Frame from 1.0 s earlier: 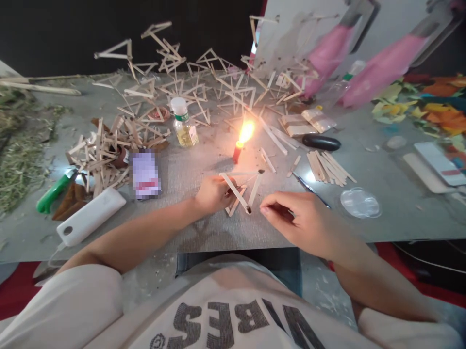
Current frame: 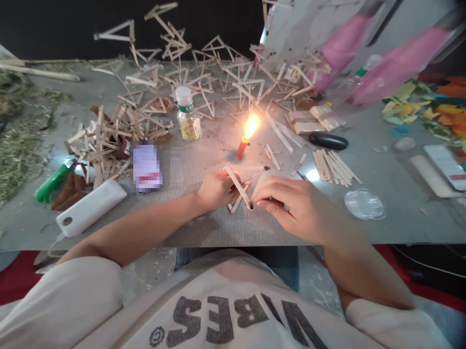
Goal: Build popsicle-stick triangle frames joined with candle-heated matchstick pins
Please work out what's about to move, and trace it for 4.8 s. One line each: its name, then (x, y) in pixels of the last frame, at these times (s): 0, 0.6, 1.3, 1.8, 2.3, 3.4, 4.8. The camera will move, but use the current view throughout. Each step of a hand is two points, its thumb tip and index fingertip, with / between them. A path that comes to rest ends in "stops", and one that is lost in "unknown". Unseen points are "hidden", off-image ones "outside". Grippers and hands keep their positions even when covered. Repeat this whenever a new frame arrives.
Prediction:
right hand: (262, 201)/(257, 208) (270, 205)/(269, 213) (273, 198)/(274, 206) (264, 202)/(266, 210) (257, 200)/(258, 208) (257, 194)/(252, 201) (263, 220)/(258, 224)

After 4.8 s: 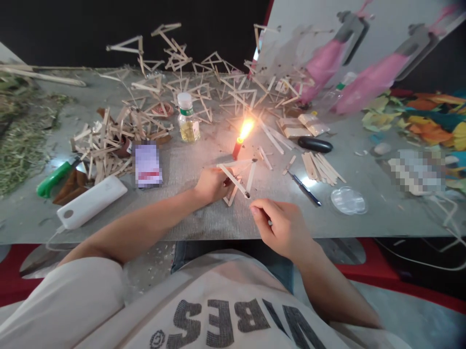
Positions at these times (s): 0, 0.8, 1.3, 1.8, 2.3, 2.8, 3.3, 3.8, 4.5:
right hand: (256, 209)/(251, 213) (248, 180)/(244, 184) (244, 180)/(242, 186) (243, 174)/(244, 179) (262, 182)/(258, 179) (249, 181)/(245, 182) (250, 189)/(250, 194) (253, 204)/(247, 205) (255, 206)/(249, 207)

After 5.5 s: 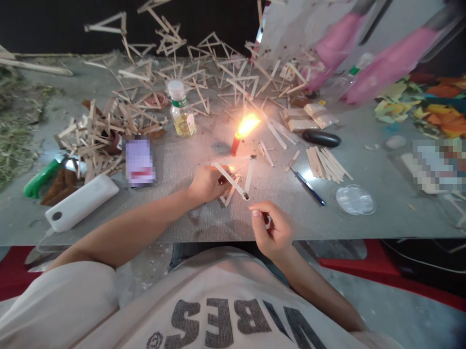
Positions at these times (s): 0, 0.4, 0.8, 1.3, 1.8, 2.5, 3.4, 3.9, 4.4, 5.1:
popsicle-stick triangle frame: (234, 178) (234, 178) (235, 177) (234, 178) (234, 178) (232, 173) (238, 178) (245, 174) (243, 190) (252, 195)
left hand: (234, 178)/(222, 185) (233, 176)/(223, 185) (234, 176)/(223, 184) (233, 177)/(223, 185) (233, 177)/(222, 184) (231, 173)/(221, 182) (237, 181)/(226, 186) (229, 175)/(220, 184) (210, 175)/(209, 183) (217, 181)/(218, 170)
right hand: (255, 213)/(250, 213) (258, 216)/(258, 219) (257, 193)/(253, 200) (243, 196)/(241, 197) (247, 209)/(246, 212) (240, 200)/(244, 191) (239, 173)/(239, 173) (243, 171)/(242, 167) (275, 178)/(268, 174) (289, 194)/(284, 191)

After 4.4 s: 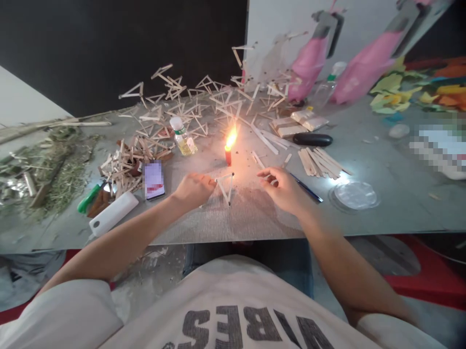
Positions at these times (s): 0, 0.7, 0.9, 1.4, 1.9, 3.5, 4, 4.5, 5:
popsicle-stick triangle frame: (222, 189) (222, 189) (222, 189) (211, 189) (211, 195) (222, 190) stops
left hand: (208, 184)/(208, 191) (213, 188)/(213, 179) (182, 175)/(192, 169) (199, 185)/(207, 183) (203, 199)/(208, 198) unknown
right hand: (261, 180)/(257, 177) (278, 193)/(275, 192) (259, 194)/(259, 193) (232, 190)/(234, 193) (231, 182)/(233, 187) (326, 205)/(316, 202) (335, 210)/(335, 201) (327, 224)/(327, 215) (344, 247)/(319, 227)

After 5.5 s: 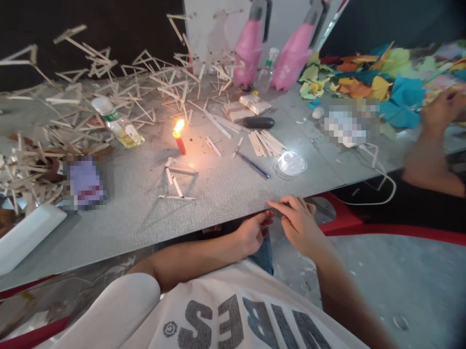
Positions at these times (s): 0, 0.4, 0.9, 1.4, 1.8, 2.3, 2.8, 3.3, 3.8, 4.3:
blue craft knife: (253, 165) (253, 165) (253, 165) (253, 165) (253, 165) (253, 165) (249, 154) (288, 204) (277, 211) (279, 212)
left hand: (270, 213)/(271, 214) (273, 212)/(274, 212) (264, 216)/(262, 216) (266, 217)/(268, 212) (276, 215)/(276, 213) (267, 218)/(265, 219) (258, 225)/(256, 225) (249, 237)/(247, 237) (246, 242)/(246, 242) (244, 244)/(243, 243)
right hand: (286, 216)/(267, 203) (286, 218)/(267, 204) (284, 204)/(270, 198) (287, 211)/(273, 201) (286, 212)/(271, 201) (282, 187)/(275, 180) (262, 165)/(257, 166) (292, 211)/(292, 208) (286, 221)/(285, 224) (288, 225)/(286, 226)

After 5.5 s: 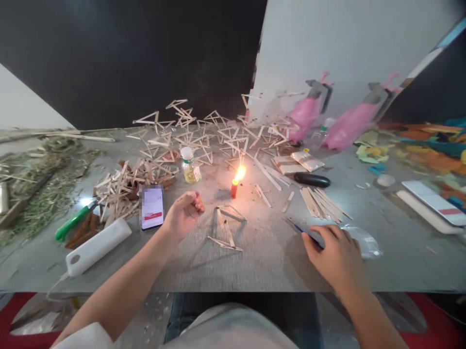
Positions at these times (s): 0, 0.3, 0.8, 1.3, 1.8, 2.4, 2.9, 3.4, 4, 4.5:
short wooden stick: (264, 196) (264, 196) (265, 191) (273, 181) (255, 183) (252, 185) (254, 183) (262, 182) (267, 179) (255, 184)
left hand: (197, 193)/(196, 197) (204, 199)/(204, 201) (208, 199)/(206, 203) (205, 198)/(203, 201) (205, 198)/(205, 201) (187, 193)/(183, 195) (149, 179)/(144, 182) (141, 178)/(133, 181) (145, 178)/(136, 182) (123, 175)/(119, 182)
right hand: (306, 233)/(310, 230) (271, 204)/(275, 205) (273, 196)/(273, 200) (283, 184)/(278, 192) (266, 187)/(261, 196) (261, 189)/(256, 196) (264, 189)/(259, 196) (272, 187)/(265, 193) (277, 185)/(270, 190) (265, 189)/(259, 196)

